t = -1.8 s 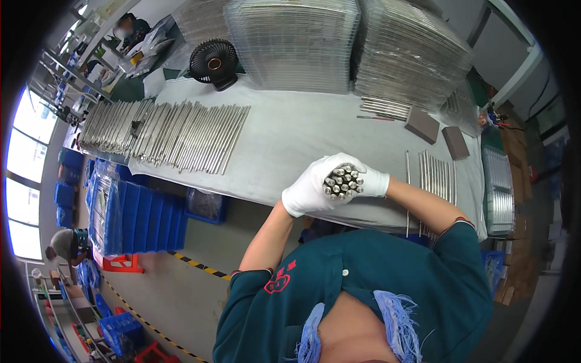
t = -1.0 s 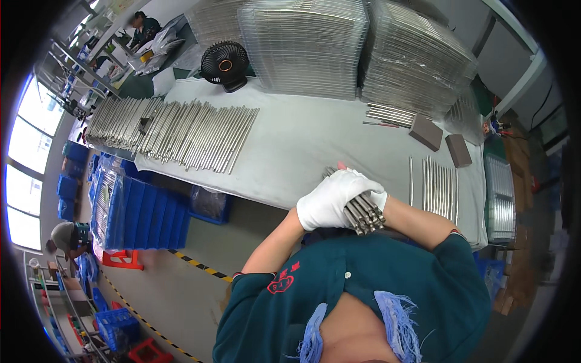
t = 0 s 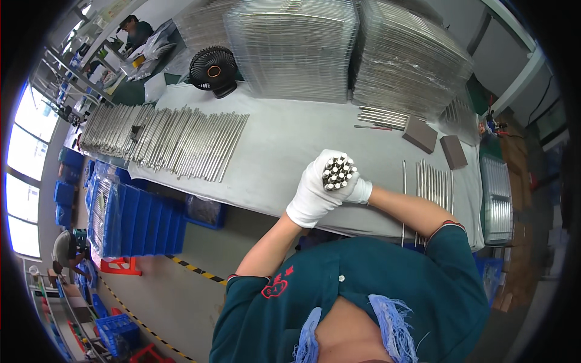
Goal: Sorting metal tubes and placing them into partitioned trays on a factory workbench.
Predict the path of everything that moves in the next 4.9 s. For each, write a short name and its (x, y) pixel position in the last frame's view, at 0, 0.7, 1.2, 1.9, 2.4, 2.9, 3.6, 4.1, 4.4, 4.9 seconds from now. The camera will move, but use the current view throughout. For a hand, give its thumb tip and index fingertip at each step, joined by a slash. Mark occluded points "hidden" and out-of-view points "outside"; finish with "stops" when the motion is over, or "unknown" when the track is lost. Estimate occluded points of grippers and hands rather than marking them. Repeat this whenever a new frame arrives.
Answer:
bundle of metal tubes: (338, 173) (339, 189) (336, 187) (341, 183) (333, 145) (299, 146) stops
left hand: (356, 176)/(348, 162) (348, 195)/(349, 174) (348, 196)/(349, 175) (354, 191)/(353, 170) (349, 160)/(340, 140) (290, 125)/(296, 123) (290, 127)/(292, 132) stops
right hand: (322, 195)/(309, 180) (324, 200)/(315, 189) (323, 200)/(314, 187) (326, 200)/(315, 188) (321, 181)/(311, 157) (300, 154)/(312, 157) (298, 15)/(306, 8) (301, 2)/outside stops

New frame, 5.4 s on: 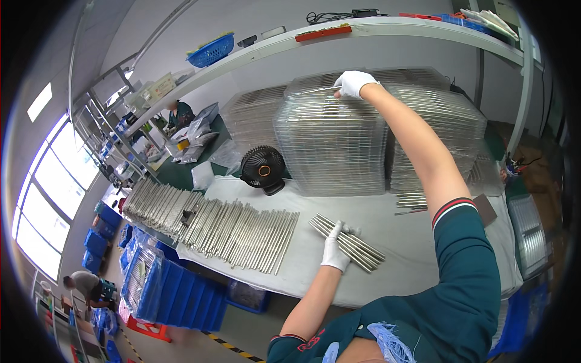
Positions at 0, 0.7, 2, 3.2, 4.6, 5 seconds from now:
bundle of metal tubes: (347, 242) (345, 240) (351, 241) (345, 239) (358, 257) (357, 259)
clear plastic partitioned tray: (529, 234) (529, 234) (529, 234) (529, 230) (528, 235) (543, 202)
left hand: (341, 221)/(342, 227) (333, 222)/(336, 223) (346, 226)/(343, 217) (333, 218)/(341, 215) (345, 237)/(352, 233) (345, 238)/(351, 233)
right hand: (337, 98)/(337, 86) (349, 241)/(364, 242) (344, 92)/(343, 87) (527, 251)/(532, 240) (531, 271)/(533, 270) unknown

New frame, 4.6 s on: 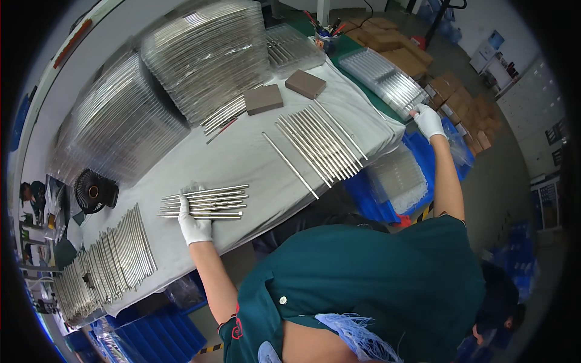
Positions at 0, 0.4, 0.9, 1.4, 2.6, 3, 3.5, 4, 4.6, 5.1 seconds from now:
bundle of metal tubes: (205, 203) (207, 204) (220, 223) (226, 240) (207, 192) (206, 210) (204, 201) (201, 205) (205, 202) (208, 202)
clear plastic partitioned tray: (385, 83) (385, 46) (184, 141) (197, 202) (202, 197) stops
left hand: (180, 195)/(184, 187) (181, 196)/(185, 188) (189, 224)/(192, 215) (196, 243)/(196, 235) (189, 246)/(194, 238) (190, 245)/(196, 238) (190, 245)/(196, 238) (190, 244)/(196, 237) (191, 242)/(195, 231) (191, 243)/(194, 232)
right hand: (412, 113)/(414, 111) (430, 68)/(429, 67) (265, 79)/(264, 78) (215, 178)/(210, 167) (228, 177)/(217, 171) (224, 193)/(213, 189) (219, 185)/(210, 181) (213, 193)/(211, 187) (211, 185)/(206, 178) (209, 182)/(206, 176)

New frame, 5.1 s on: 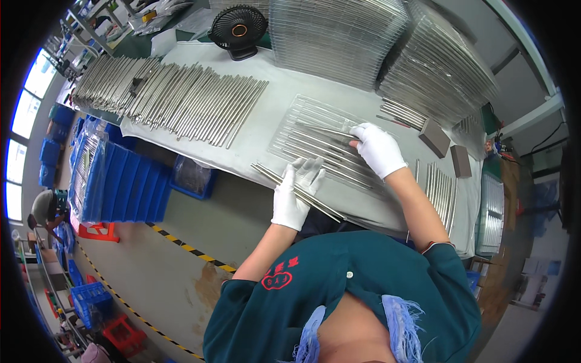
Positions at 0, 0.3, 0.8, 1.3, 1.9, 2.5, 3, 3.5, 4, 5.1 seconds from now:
bundle of metal tubes: (327, 150) (293, 193) (328, 155) (334, 147) (339, 151) stops
small black desk fan: (239, 31) (239, 31) (239, 31) (239, 31) (239, 31) (235, 34) (251, 24) (447, 184) (493, 123) (495, 128)
left hand: (289, 165)/(301, 160) (284, 162)/(295, 157) (335, 178)/(325, 148) (328, 177)/(327, 154) (281, 94)/(267, 59) (236, 32)/(228, 12) (242, 32)/outside (448, 185)/(462, 129) (355, 139)/(347, 100) (323, 177)/(322, 141)
right hand: (354, 143)/(355, 135) (338, 161)/(338, 141) (371, 161)/(369, 153) (371, 137)/(373, 134) (385, 158)/(386, 140) (406, 173)/(409, 159) (403, 184)/(418, 131) (465, 212)/(477, 178) (503, 138)/(509, 133) (437, 187)/(449, 152)

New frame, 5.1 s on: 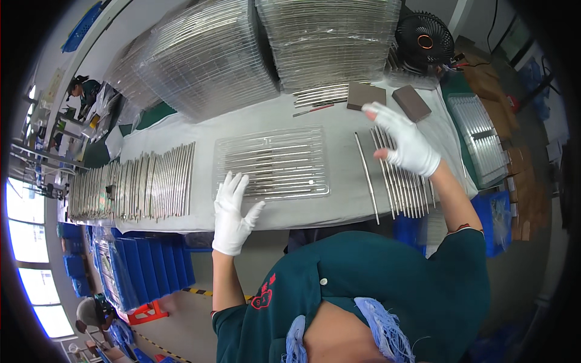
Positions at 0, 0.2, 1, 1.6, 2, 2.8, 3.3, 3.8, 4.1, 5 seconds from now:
bundle of metal tubes: (403, 180) (403, 180) (403, 180) (391, 181) (392, 200) (389, 180) (370, 105) (380, 134) (368, 137) (371, 156)
left hand: (263, 205)/(244, 176) (298, 209)/(283, 171) (291, 173)/(277, 144) (381, 139)/(370, 121) (384, 164)/(378, 144) (403, 194)/(422, 183) (390, 101)/(382, 97) (405, 144)/(393, 131) (389, 143)/(380, 140) (394, 171)/(384, 153)
right hand: (378, 154)/(375, 109) (338, 195)/(322, 157) (397, 177)/(396, 145) (376, 125)/(374, 120) (388, 147)/(385, 137) (405, 189)/(399, 163) (361, 145)/(359, 120) (372, 180)/(364, 149) (416, 164)/(423, 140) (412, 162)/(389, 169)

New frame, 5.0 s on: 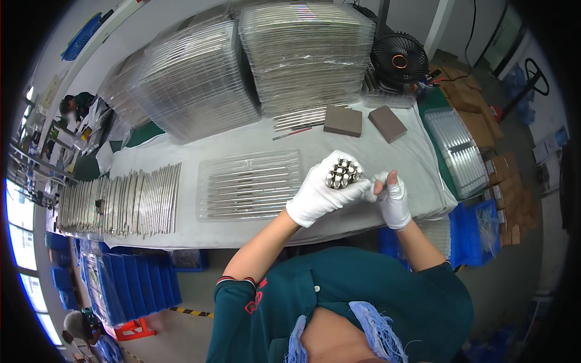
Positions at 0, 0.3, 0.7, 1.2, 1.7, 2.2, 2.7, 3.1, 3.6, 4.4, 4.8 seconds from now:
bundle of metal tubes: (342, 174) (365, 221) (361, 143) (332, 166) (335, 172) (368, 224) (376, 168) (313, 172) (237, 221) (239, 231) (239, 230)
left hand: (367, 187)/(357, 171) (369, 230)/(381, 217) (349, 181)/(335, 131) (355, 173)/(340, 165) (356, 188)/(345, 171) (362, 222)/(361, 214) (388, 193)/(369, 132) (327, 174)/(326, 173) (217, 214)/(225, 202) (215, 221)/(227, 220) (216, 220)/(227, 220)
right hand: (387, 179)/(365, 187) (342, 194)/(331, 200) (337, 169)/(336, 152) (315, 212)/(307, 187) (394, 179)/(368, 180) (373, 217)/(358, 234) (349, 207)/(345, 181) (319, 217)/(316, 201) (253, 227)/(265, 210) (274, 156)/(277, 149) (264, 147)/(264, 141)

